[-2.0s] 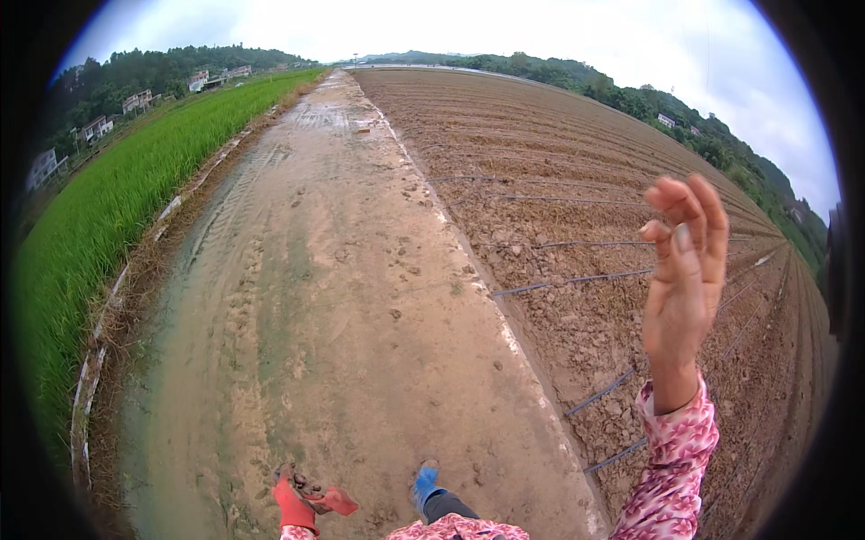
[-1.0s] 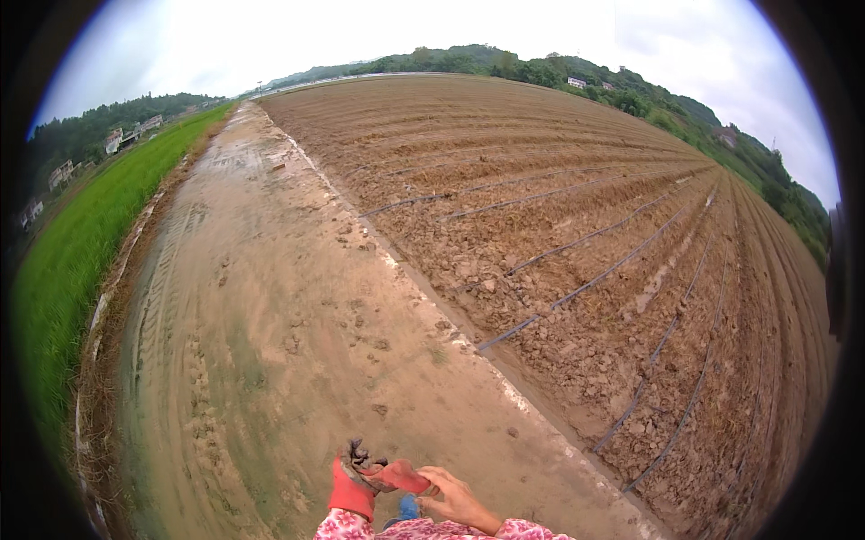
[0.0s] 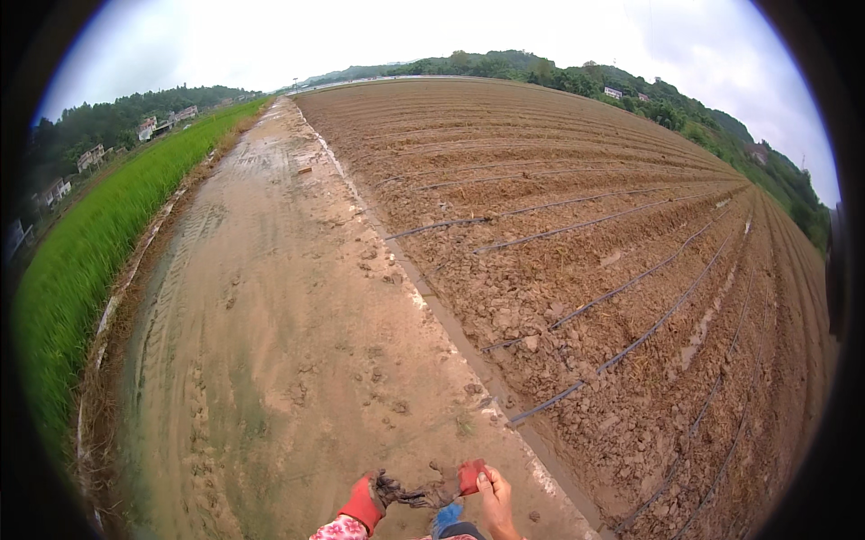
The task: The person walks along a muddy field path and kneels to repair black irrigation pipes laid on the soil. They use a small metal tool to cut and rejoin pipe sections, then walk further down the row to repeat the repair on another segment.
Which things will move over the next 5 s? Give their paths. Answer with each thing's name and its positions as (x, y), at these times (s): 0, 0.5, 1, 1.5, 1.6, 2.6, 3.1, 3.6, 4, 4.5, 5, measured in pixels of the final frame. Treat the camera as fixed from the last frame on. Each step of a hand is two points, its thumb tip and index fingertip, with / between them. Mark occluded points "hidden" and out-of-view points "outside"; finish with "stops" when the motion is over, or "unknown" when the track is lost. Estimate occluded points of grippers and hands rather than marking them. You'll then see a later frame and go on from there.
left hand: (376, 472)/(385, 473) (441, 383)/(440, 401) (406, 295)/(403, 308) (400, 259)/(397, 264) (397, 244)/(395, 249) (366, 180)/(365, 184) (354, 164)/(356, 166) (350, 155)/(350, 158) (352, 152)/(352, 156) (350, 141)/(351, 143) (346, 140)/(348, 142)
right hand: (481, 475)/(471, 473) (454, 401)/(457, 397) (409, 303)/(406, 297) (403, 266)/(397, 266) (400, 256)/(394, 256) (368, 201)/(365, 204) (359, 176)/(357, 177) (349, 166)/(344, 166) (352, 159)/(350, 159) (348, 150)/(347, 151) (347, 148)/(346, 149)

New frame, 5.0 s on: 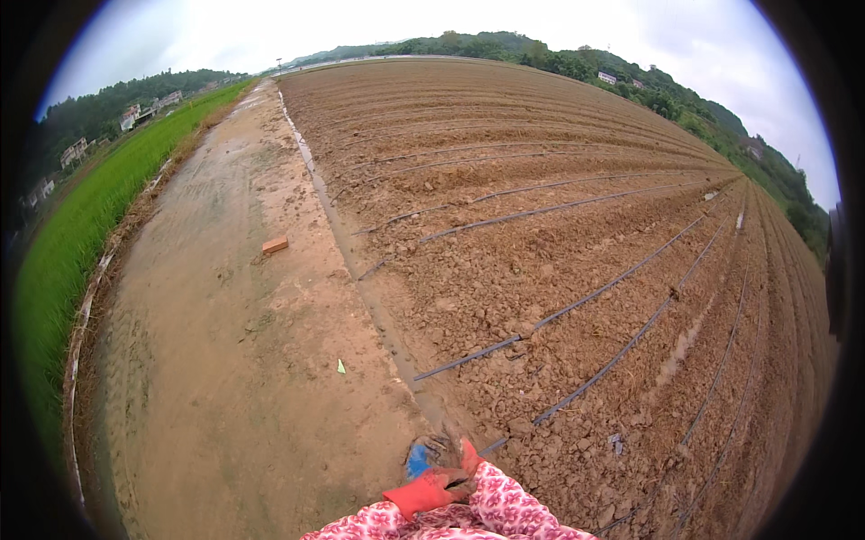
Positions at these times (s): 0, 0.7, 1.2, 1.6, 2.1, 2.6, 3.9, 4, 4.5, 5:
long black drip irrigation tape: (487, 351) (487, 351) (487, 351) (487, 351) (487, 351) (487, 351) (487, 351) (487, 351) (503, 312) (501, 310)
left hand: (468, 494)/(467, 479) (410, 327)/(412, 333) (439, 303)/(437, 308) (419, 294)/(418, 300) (407, 318)/(405, 322) (435, 330)/(434, 333) (446, 358)/(442, 361) (450, 357)/(445, 361) (487, 362)/(480, 361) (495, 354)/(488, 353)
right hand: (439, 442)/(430, 436) (501, 432)/(503, 431) (503, 452)/(496, 453) (463, 443)/(460, 441) (441, 387)/(436, 397) (439, 368)/(435, 378) (486, 393)/(487, 398) (488, 388)/(489, 393) (488, 382)/(492, 384) (487, 383)/(493, 386)

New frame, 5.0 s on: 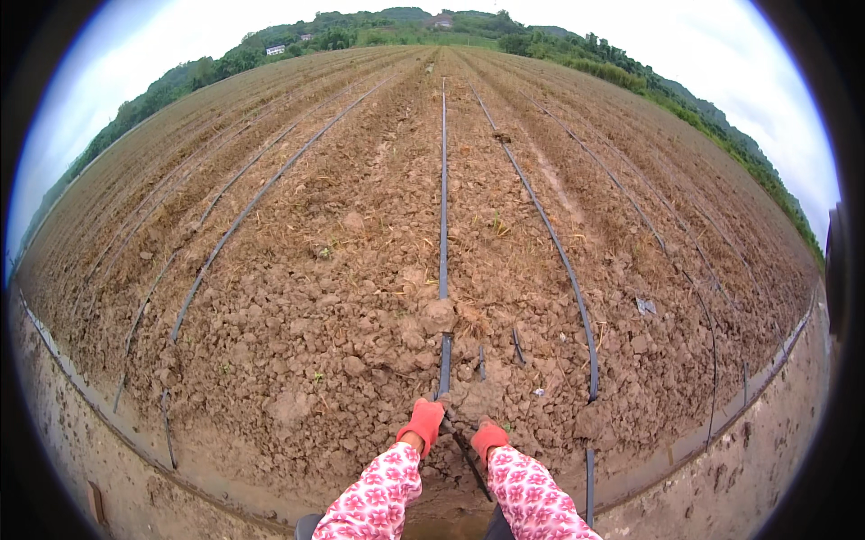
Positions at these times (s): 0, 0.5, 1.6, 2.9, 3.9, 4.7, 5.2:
long black drip irrigation tape: (446, 348) (363, 306) (429, 337) (436, 352) (436, 357) (435, 355) (426, 354)
short black plastic tie strip: (482, 362) (482, 362) (482, 362) (482, 362) (455, 422) (449, 435) (456, 431)
left hand: (448, 401)/(434, 409) (320, 349)/(319, 355) (425, 415)/(412, 427) (435, 436)/(418, 448) (434, 447)/(423, 457) (433, 447)/(417, 454) (427, 444)/(423, 447)
right hand: (475, 436)/(481, 428) (479, 432)/(482, 428) (478, 433)/(483, 426) (494, 397)/(496, 398) (452, 438)/(453, 445) (469, 424)/(468, 415) (476, 437)/(477, 429)

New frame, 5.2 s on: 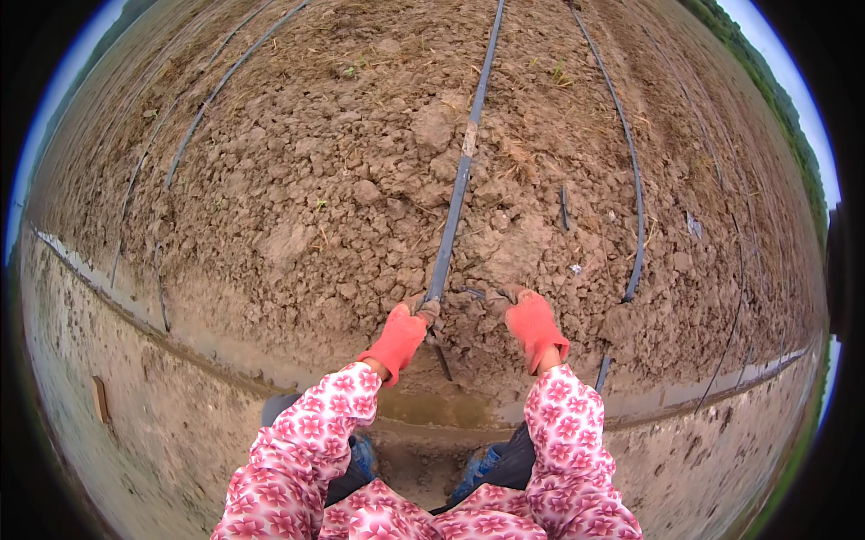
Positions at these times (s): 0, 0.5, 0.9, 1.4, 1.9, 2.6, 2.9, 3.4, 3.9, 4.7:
long black drip irrigation tape: (461, 182) (474, 179) (476, 188) (477, 192) (473, 198) (472, 201) (472, 202) (471, 204) (472, 202) (474, 196)
short black plastic tie strip: (480, 293) (467, 297) (461, 312) (464, 325) (453, 347) (449, 346) (435, 345) stops
left hand: (441, 304)/(434, 306) (449, 316)/(443, 315) (444, 324)/(441, 326) (452, 345)/(450, 332) (448, 349)/(447, 346) (440, 346)/(425, 348) (439, 359)/(435, 347) (444, 359)/(440, 354) (446, 360)/(442, 344) (446, 356)/(445, 347)
right hand: (501, 305)/(503, 295) (491, 300)/(484, 293) (476, 314)/(472, 310) (477, 330)/(475, 327) (467, 350)/(468, 348) (463, 344)/(460, 345) (445, 348)/(443, 350) (446, 343)/(445, 347) (446, 345)/(444, 350) (450, 347)/(453, 347)

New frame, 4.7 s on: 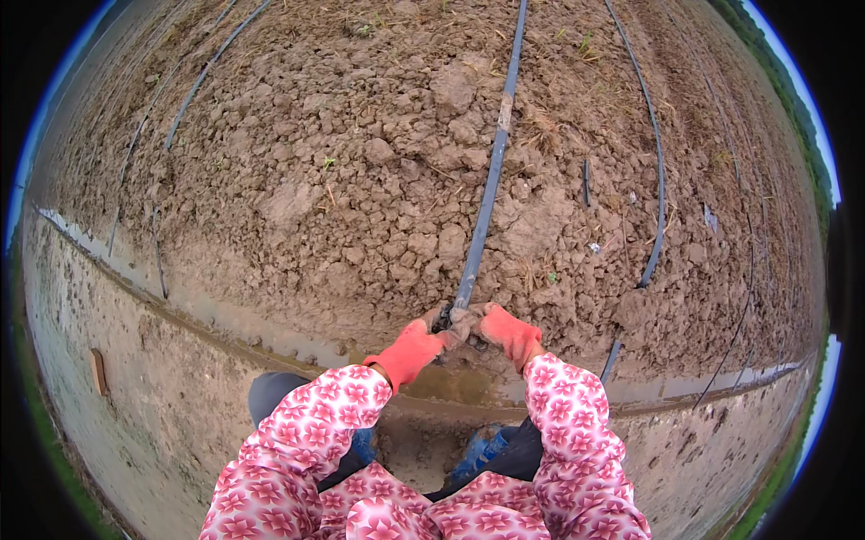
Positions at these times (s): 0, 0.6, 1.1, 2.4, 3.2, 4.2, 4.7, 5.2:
long black drip irrigation tape: (496, 162) (494, 159) (496, 161) (485, 169) (481, 191) (488, 184) stops
left hand: (457, 331)/(456, 320) (448, 310)/(447, 309) (450, 306)/(452, 305) (442, 306)/(435, 314) (436, 322)/(429, 322) (445, 331)/(434, 329) (453, 328)/(432, 314) (445, 326)/(429, 321)
right hand: (461, 320)/(463, 320) (453, 320)/(455, 320) (445, 314)/(444, 322) (444, 315)/(446, 322) (440, 327)/(446, 327) (449, 321)/(446, 315) (450, 311)/(453, 315) (462, 326)/(460, 321)

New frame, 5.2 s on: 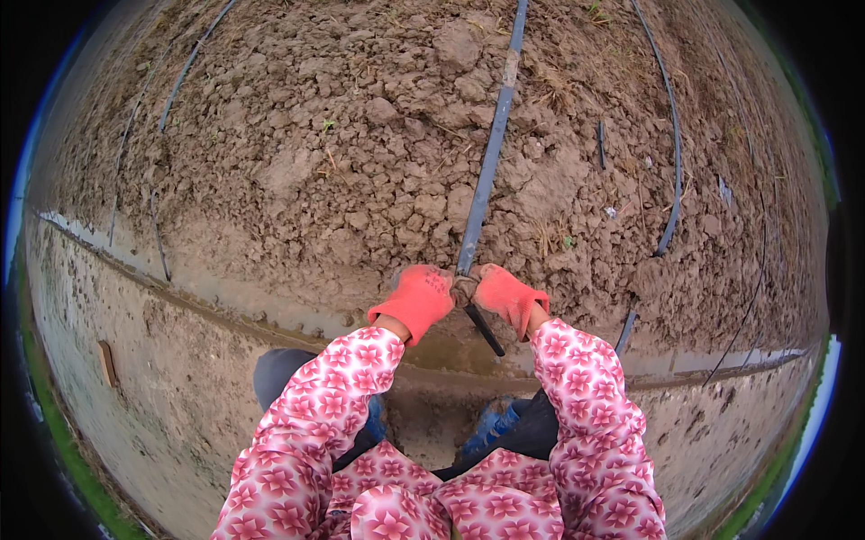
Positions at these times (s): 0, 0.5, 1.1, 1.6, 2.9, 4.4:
long black drip irrigation tape: (495, 142) (488, 162) (498, 155) (494, 145) (493, 137) (486, 178)
left hand: (455, 294)/(438, 288) (444, 295)/(436, 292) (454, 300)/(440, 288) (458, 299)/(447, 294) (446, 262)/(437, 267) (447, 287)/(442, 270)

